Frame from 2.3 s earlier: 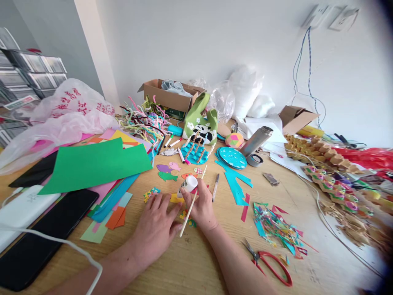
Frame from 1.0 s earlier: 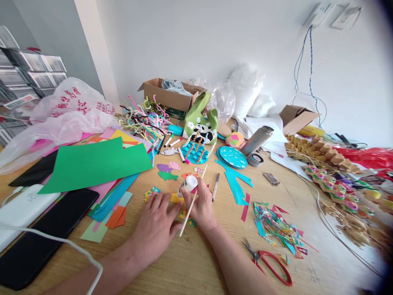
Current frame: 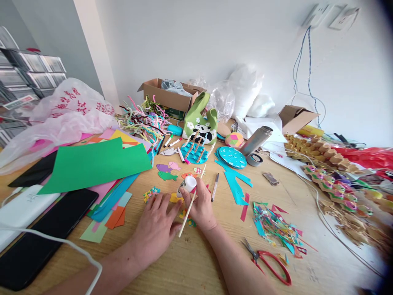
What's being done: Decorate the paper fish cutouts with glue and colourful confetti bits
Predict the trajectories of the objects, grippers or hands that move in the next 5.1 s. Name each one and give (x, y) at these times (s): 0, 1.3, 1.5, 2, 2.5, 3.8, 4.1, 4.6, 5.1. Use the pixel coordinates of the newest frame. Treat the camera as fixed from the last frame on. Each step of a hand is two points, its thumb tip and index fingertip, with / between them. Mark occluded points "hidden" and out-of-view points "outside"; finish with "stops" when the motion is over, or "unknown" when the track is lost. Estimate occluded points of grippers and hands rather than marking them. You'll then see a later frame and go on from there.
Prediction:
small white glue bottle: (187, 185) (191, 184) (189, 185) (197, 183) (189, 185) (186, 184) stops
long wooden skewer: (192, 201) (196, 200) (194, 201) (202, 201) (195, 201) (191, 201) stops
right hand: (183, 189)/(186, 189) (187, 187)/(191, 189) (184, 189)/(189, 191) (192, 185)/(196, 187) (185, 188)/(189, 189) (180, 190)/(185, 190) stops

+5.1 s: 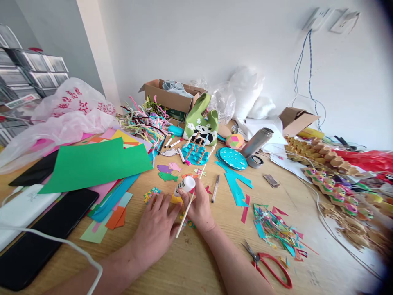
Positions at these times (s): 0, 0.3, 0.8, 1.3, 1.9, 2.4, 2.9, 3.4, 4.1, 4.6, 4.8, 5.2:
small white glue bottle: (185, 185) (185, 185) (185, 185) (185, 185) (186, 187) (185, 187) (186, 187) (186, 187) (185, 188) (194, 184) (198, 184) (195, 185)
long wooden skewer: (190, 202) (190, 201) (190, 201) (190, 201) (191, 204) (191, 205) (191, 204) (191, 204) (191, 205) (199, 201) (202, 200) (199, 200)
right hand: (180, 190)/(185, 190) (180, 190)/(185, 190) (180, 190)/(184, 190) (181, 190)/(185, 190) (181, 192)/(186, 193) (181, 192)/(185, 192) (180, 193)/(186, 192) (181, 193)/(186, 192) (181, 193)/(186, 194) (188, 188)/(193, 188) (192, 187)/(197, 188) (190, 188)/(193, 188)

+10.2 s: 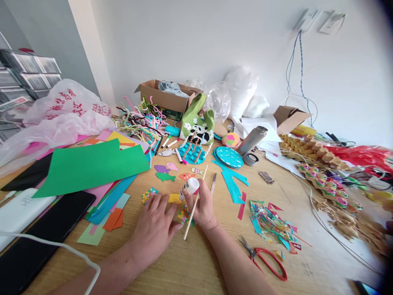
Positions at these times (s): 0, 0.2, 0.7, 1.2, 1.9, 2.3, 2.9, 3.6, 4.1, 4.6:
small white glue bottle: (190, 187) (190, 187) (193, 185) (193, 184) (203, 177) (214, 201) (220, 209) (224, 201) stops
long wooden skewer: (196, 202) (195, 203) (198, 201) (198, 200) (207, 195) (221, 208) (232, 223) (215, 238) (208, 245) (209, 244)
left hand: (178, 221)/(177, 204) (177, 221)/(177, 205) (177, 221)/(178, 205) (178, 221)/(178, 205) (178, 222)/(177, 205) (178, 220)/(177, 205) (178, 220)/(177, 206) (178, 220)/(171, 212) stops
right hand: (185, 190)/(190, 191) (185, 190)/(190, 192) (188, 188)/(192, 189) (188, 187)/(192, 187) (198, 181)/(202, 181) (216, 200)/(207, 193) (229, 212)/(214, 201) (209, 210)/(200, 211) (199, 220)/(192, 224) (201, 217)/(195, 220)

